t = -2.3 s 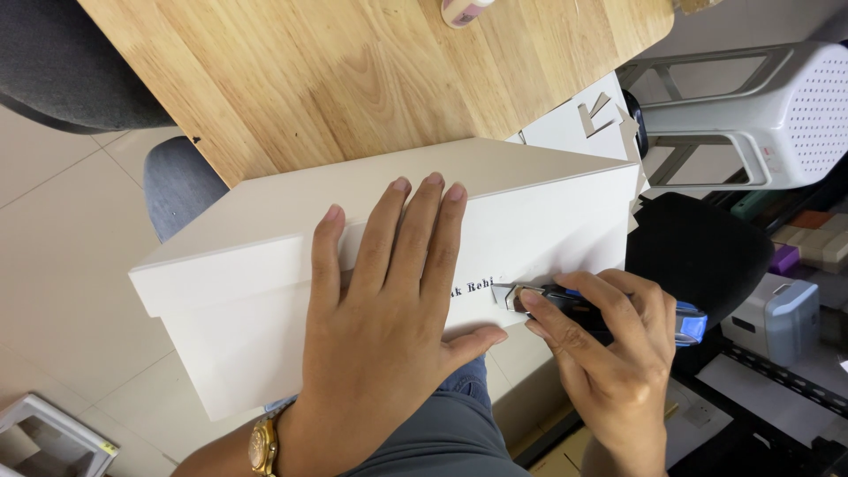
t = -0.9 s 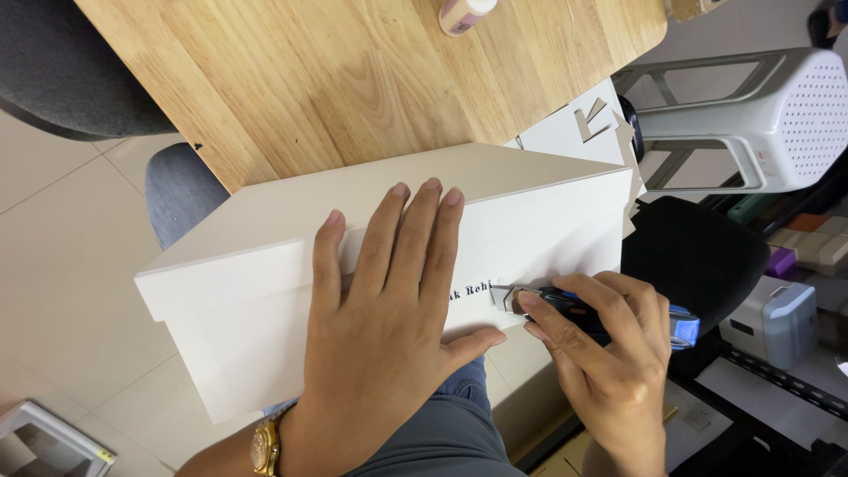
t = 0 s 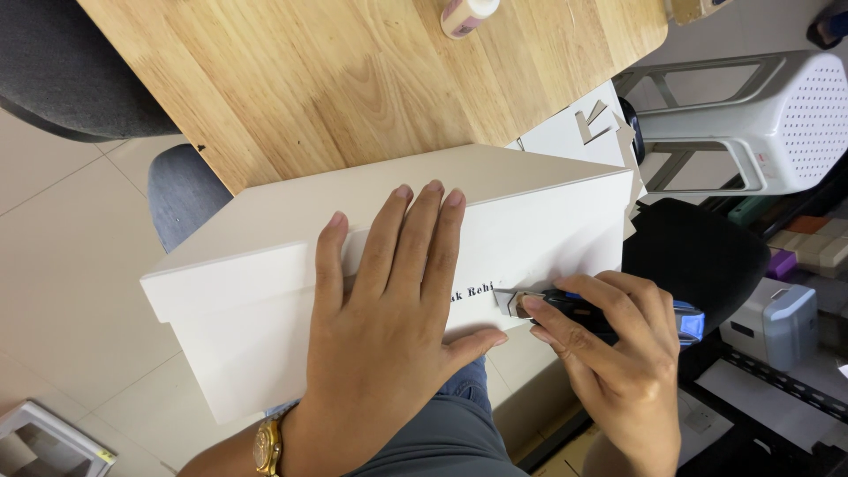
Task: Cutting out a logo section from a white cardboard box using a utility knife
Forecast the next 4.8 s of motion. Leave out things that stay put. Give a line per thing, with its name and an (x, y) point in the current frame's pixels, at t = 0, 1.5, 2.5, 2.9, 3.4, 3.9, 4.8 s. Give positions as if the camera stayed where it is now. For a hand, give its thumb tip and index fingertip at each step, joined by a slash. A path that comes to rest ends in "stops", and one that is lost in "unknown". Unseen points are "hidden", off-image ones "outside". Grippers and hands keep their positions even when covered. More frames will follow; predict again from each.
white cardboard box with black logo: (392, 269) (392, 269) (393, 271) (406, 276) (431, 296) (416, 284) (406, 281)
blue and black utility knife: (599, 313) (598, 307) (595, 310) (624, 323) (631, 339) (613, 316) (605, 313)
left hand: (507, 327)/(451, 197) (504, 328)/(451, 197) (510, 328)/(453, 199) (484, 264)/(487, 276) (503, 345)/(477, 374) (459, 386)/(439, 397) (477, 348)/(455, 222)
right hand: (542, 320)/(532, 300) (541, 315)/(534, 291) (541, 316)/(534, 293) (583, 321)/(579, 305) (586, 339)/(585, 319) (544, 319)/(535, 298) (536, 316)/(530, 294)

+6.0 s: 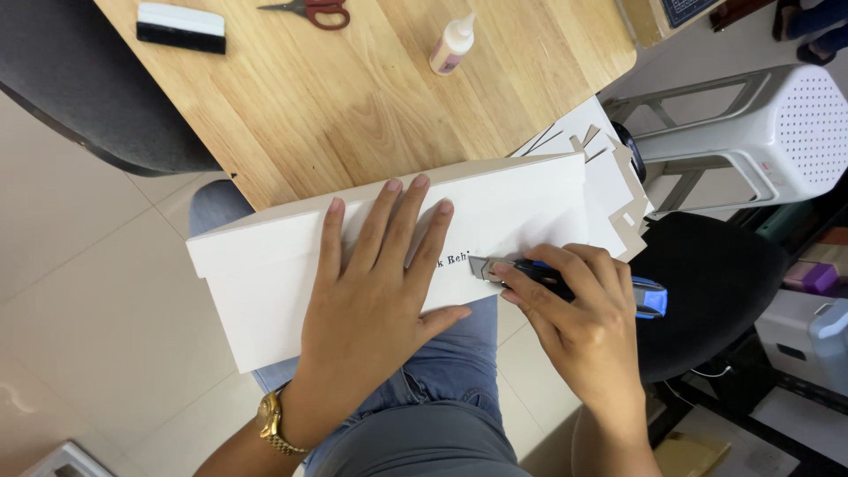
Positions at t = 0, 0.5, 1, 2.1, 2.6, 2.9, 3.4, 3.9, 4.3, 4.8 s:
blue and black utility knife: (567, 282) (573, 286) (573, 298) (599, 357) (598, 356) (594, 355) (637, 337) (631, 331) (626, 324) (656, 325)
left hand: (467, 309)/(443, 205) (473, 309)/(448, 206) (477, 313)/(454, 211) (494, 350)/(494, 354) (492, 352)/(488, 354) (478, 345)/(477, 353) (433, 375)/(411, 382) (444, 391)/(437, 375) (429, 344)/(401, 285) (463, 352)/(451, 257)
right hand: (509, 288)/(500, 267) (508, 287)/(500, 266) (515, 297)/(511, 273) (535, 374)/(531, 354) (533, 374)/(528, 352) (534, 370)/(528, 352) (605, 349)/(611, 328) (597, 340)/(602, 320) (590, 329)/(595, 313) (619, 323)/(626, 308)

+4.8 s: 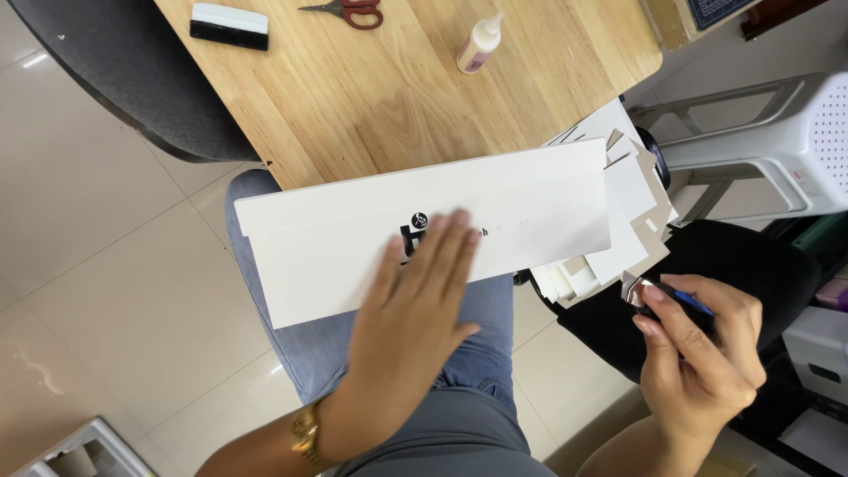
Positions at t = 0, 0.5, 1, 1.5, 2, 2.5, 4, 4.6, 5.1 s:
blue and black utility knife: (678, 306) (672, 300) (675, 304) (665, 301) (683, 307) (671, 304) (589, 248) (580, 251) (575, 255)
left hand: (485, 331)/(478, 235) (476, 354)/(455, 264) (466, 344)/(481, 335) (483, 370)/(440, 372) (481, 356)/(481, 363) (471, 363)/(479, 361) (498, 277)/(455, 149) stops
right hand: (642, 304)/(649, 290) (639, 302)/(645, 286) (639, 305)/(645, 289) (625, 305)/(635, 286) (619, 303)/(620, 278) (613, 301)/(616, 274) (534, 260)/(514, 241) (529, 259)/(513, 240) (526, 258)/(513, 239)

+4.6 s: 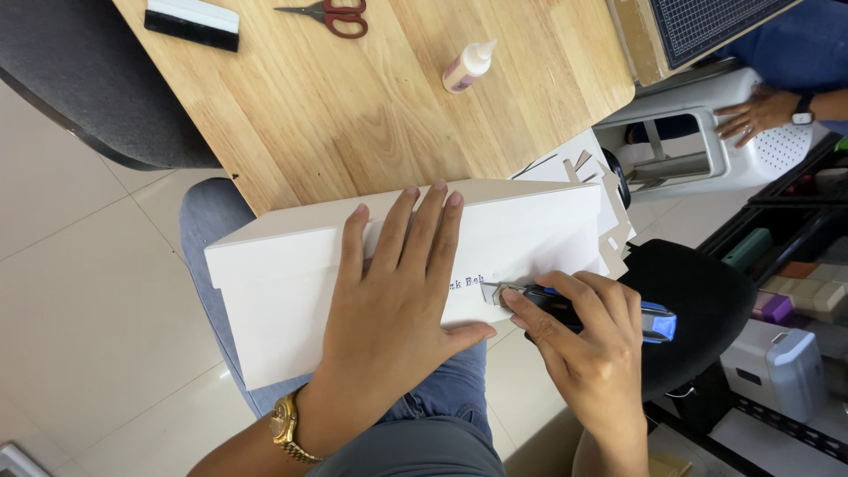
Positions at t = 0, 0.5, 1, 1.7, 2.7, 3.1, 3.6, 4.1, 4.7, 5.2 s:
blue and black utility knife: (578, 307) (573, 311) (570, 319) (561, 332) (570, 329) (569, 330) stops
left hand: (488, 329)/(452, 198) (487, 327)/(453, 196) (488, 326)/(451, 198) (495, 324)/(450, 197) (493, 324)/(451, 200) (492, 325)/(451, 197) (495, 325)/(451, 198) (506, 323)/(449, 195) (514, 319)/(448, 196) (515, 317)/(448, 196)

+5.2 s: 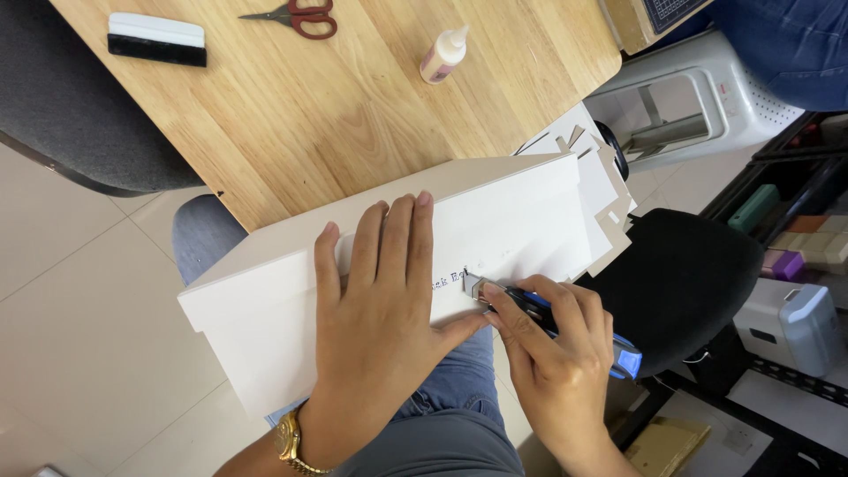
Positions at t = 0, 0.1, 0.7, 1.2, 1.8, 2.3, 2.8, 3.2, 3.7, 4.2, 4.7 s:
white cardboard box with black logo: (390, 274) (390, 274) (390, 273) (389, 272) (389, 269) (387, 267) (379, 266) (378, 262) (387, 268) (392, 260) (409, 259)
blue and black utility knife: (550, 321) (550, 321) (545, 323) (546, 323) (545, 316) (579, 330) (590, 337) (589, 335) (585, 337) (591, 344) (581, 341)
left hand: (501, 311)/(416, 196) (501, 311)/(417, 196) (491, 312)/(416, 196) (487, 309)/(415, 198) (490, 307)/(413, 196) (454, 269)/(449, 255) (443, 240)/(437, 251) (438, 242)/(434, 249) (448, 262)/(435, 248) (452, 256)/(440, 259) (140, 312)/(153, 319)
right hand: (501, 308)/(490, 287) (500, 307)/(490, 286) (496, 307)/(489, 287) (495, 306)/(489, 285) (496, 306)/(491, 284) (533, 317)/(536, 295) (554, 324)/(557, 303) stops

